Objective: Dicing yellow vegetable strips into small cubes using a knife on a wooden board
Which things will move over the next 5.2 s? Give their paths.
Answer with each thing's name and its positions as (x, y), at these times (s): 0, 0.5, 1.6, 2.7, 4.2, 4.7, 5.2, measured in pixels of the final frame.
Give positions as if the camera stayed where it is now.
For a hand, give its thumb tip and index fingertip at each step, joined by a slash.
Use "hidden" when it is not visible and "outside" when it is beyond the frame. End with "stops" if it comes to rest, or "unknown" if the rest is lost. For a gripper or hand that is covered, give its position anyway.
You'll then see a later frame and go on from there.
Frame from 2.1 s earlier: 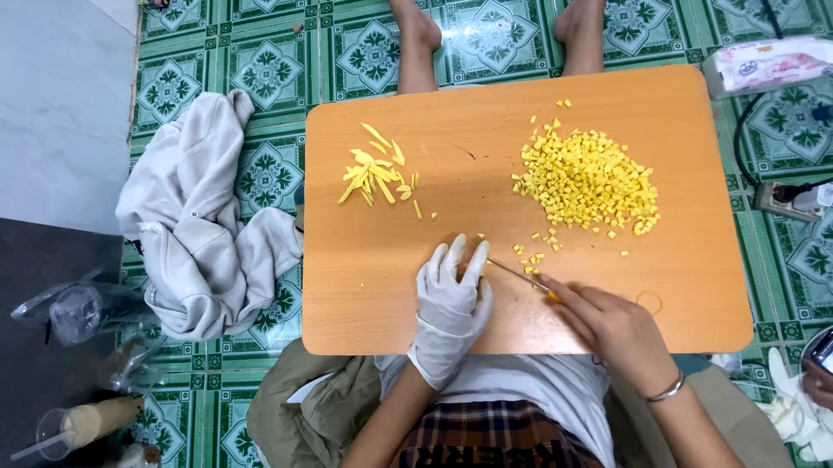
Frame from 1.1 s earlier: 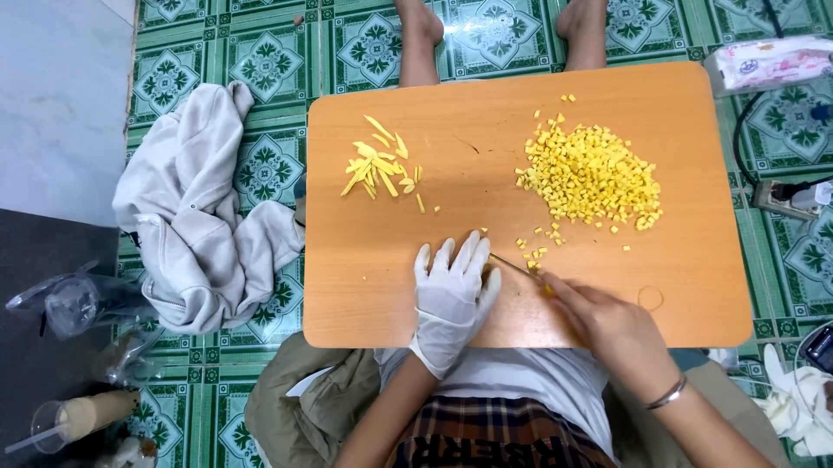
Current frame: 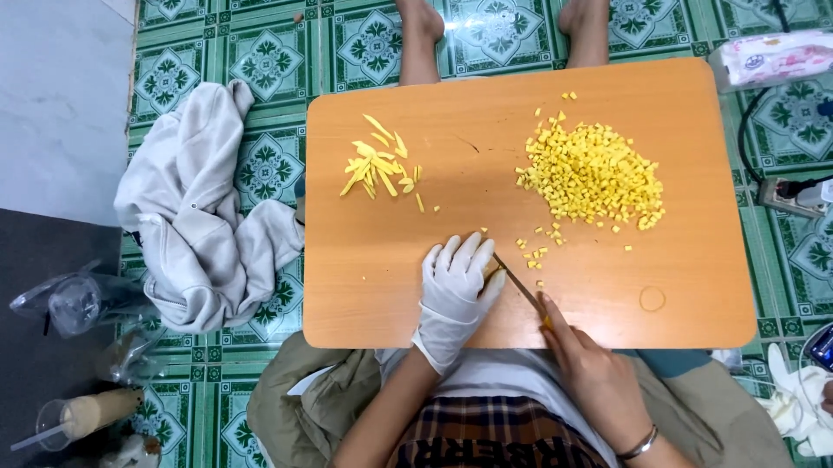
knife with yellow handle: (535, 304) (552, 319) (542, 306) (551, 291) (534, 319) (552, 302) (525, 311)
left hand: (500, 272)/(489, 239) (497, 280)/(484, 244) (496, 267)/(490, 259) (481, 278)/(483, 252) (473, 269)/(472, 250) (479, 275)/(469, 270) (481, 272)/(477, 254)
right hand: (546, 341)/(549, 293) (576, 363)/(575, 316) (563, 348)/(559, 305) (562, 329)/(567, 286) (560, 352)/(551, 313) (575, 343)/(569, 299) (547, 349)/(542, 302)

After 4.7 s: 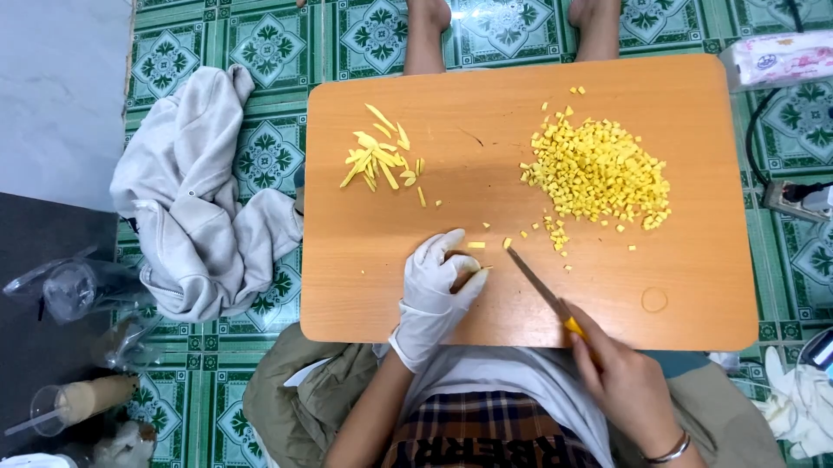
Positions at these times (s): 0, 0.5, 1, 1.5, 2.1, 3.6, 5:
knife with yellow handle: (556, 304) (529, 313) (527, 314) (525, 314) (521, 313) (529, 311) (523, 301)
left hand: (483, 276)/(474, 270) (485, 273)/(483, 254) (484, 270)/(480, 259) (484, 271)/(480, 258) (484, 271)/(481, 261) stops
right hand: (578, 346)/(574, 301) (551, 352)/(547, 304) (548, 353)/(541, 308) (546, 353)/(539, 308) (545, 370)/(536, 316) (550, 355)/(546, 306) (543, 346)/(537, 300)

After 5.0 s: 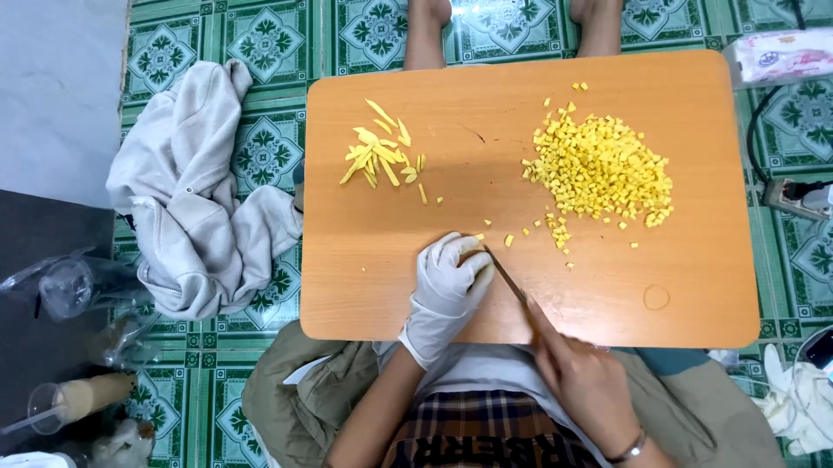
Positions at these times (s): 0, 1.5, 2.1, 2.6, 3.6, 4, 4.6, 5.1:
knife with yellow handle: (523, 299) (535, 307) (527, 309) (519, 299) (525, 311) (524, 311) (521, 303) (515, 323)
left hand: (488, 266)/(488, 258) (498, 277)/(490, 259) (494, 275)/(489, 263) (493, 276)/(491, 267) (493, 279)/(491, 270) (492, 277)/(488, 270) (479, 276)/(493, 243) (469, 276)/(478, 233)
right hand: (543, 344)/(537, 298) (553, 346)/(550, 301) (545, 347)/(539, 304) (534, 339)/(530, 296) (542, 352)/(536, 308) (541, 350)/(536, 307) (545, 353)/(534, 306) (534, 359)/(530, 313)

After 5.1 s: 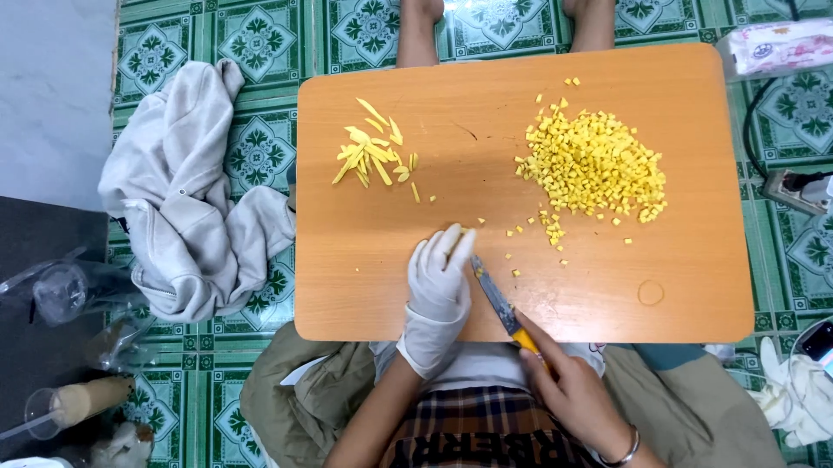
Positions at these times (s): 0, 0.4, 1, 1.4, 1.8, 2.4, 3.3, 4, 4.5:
knife with yellow handle: (509, 320) (539, 303) (558, 288) (543, 307) (518, 281) (534, 284) (517, 288) (534, 284) (526, 262)
short yellow vegetable strip: (466, 230) (467, 233) (444, 242) (444, 243) (446, 243) (478, 250) stops
left hand: (462, 274)/(470, 231) (461, 245)/(461, 220) (441, 253)/(437, 234) (443, 254)/(436, 240) (444, 255)/(439, 240) (476, 260)/(468, 246) (476, 262)/(473, 245) (460, 260)/(423, 207) (500, 265)/(462, 198)
right hand: (528, 356)/(524, 310) (553, 338)/(558, 301) (578, 328)/(581, 293) (570, 338)/(561, 329) (531, 312)/(532, 279) (551, 315)/(553, 279) (537, 330)/(533, 286) (544, 317)/(549, 282) (462, 370)/(468, 355)

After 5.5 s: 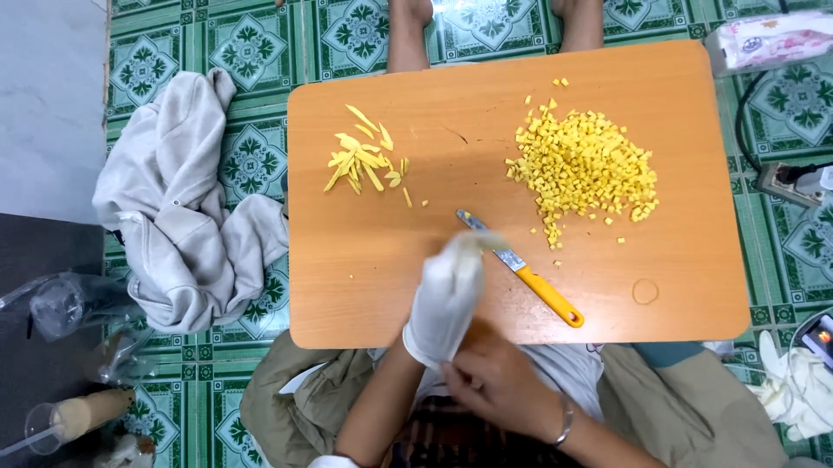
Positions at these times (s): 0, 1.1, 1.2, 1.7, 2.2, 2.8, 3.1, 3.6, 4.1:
knife with yellow handle: (519, 266) (528, 284) (529, 288) (524, 290) (508, 281) (526, 300) (521, 301) (520, 300) (535, 289)
left hand: (474, 255)/(495, 235) (468, 258)/(458, 252) (468, 259)/(457, 253) (469, 258)/(456, 245) (465, 257)/(462, 246) (464, 258)/(460, 251) stops
right hand: (444, 379)/(458, 384) (555, 317)/(563, 297) (556, 320)/(560, 294) (545, 324)/(551, 292) (527, 311)/(528, 275) (542, 333)/(547, 292) (539, 334)/(541, 295) (537, 335)/(537, 293) (545, 325)/(554, 290)

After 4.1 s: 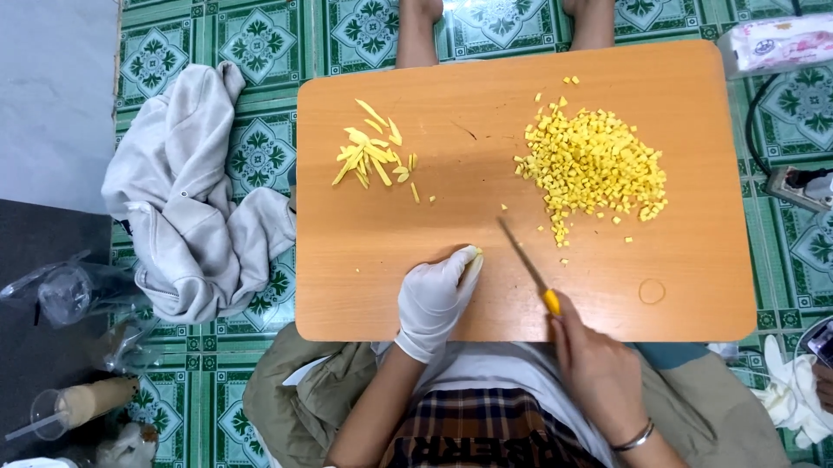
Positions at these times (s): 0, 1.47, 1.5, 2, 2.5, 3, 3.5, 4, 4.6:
knife with yellow handle: (543, 287) (526, 298) (526, 298) (523, 301) (520, 301) (515, 307) (511, 307) (513, 300) (508, 290)
left hand: (471, 257)/(468, 252) (464, 264)/(462, 250) (463, 265)/(461, 246) (455, 268)/(462, 228) (456, 271)/(469, 231) (455, 270)/(470, 234) (456, 265)/(466, 234) (461, 261)/(460, 231) (471, 254)/(464, 249)
right hand: (551, 324)/(561, 290) (547, 333)/(549, 296) (546, 334)/(549, 296) (546, 336)/(546, 299) (542, 335)/(543, 300) (529, 342)/(534, 303) (526, 342)/(530, 303) (527, 335)/(531, 296) (523, 321)/(531, 286)

